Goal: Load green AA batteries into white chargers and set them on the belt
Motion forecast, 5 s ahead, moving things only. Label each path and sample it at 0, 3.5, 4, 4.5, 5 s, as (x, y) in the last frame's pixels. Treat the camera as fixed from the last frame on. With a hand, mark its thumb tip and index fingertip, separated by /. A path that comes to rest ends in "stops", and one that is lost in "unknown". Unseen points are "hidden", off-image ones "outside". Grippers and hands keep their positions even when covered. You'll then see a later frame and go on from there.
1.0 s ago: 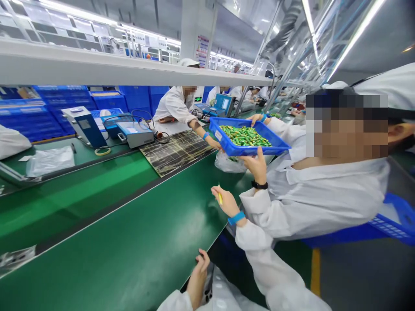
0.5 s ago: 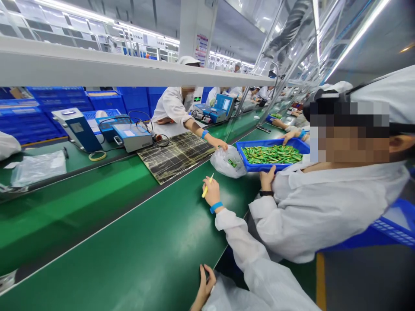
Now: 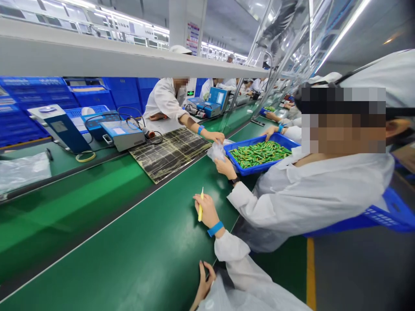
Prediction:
yellow pen-shaped tool: (201, 207) (139, 297) outside outside (228, 197)
blue plastic tray: (261, 155) (261, 155) (144, 214) (161, 207) (170, 178)
right hand: (197, 201)/(193, 198) (133, 287)/(129, 284) outside outside (208, 187)/(223, 192)

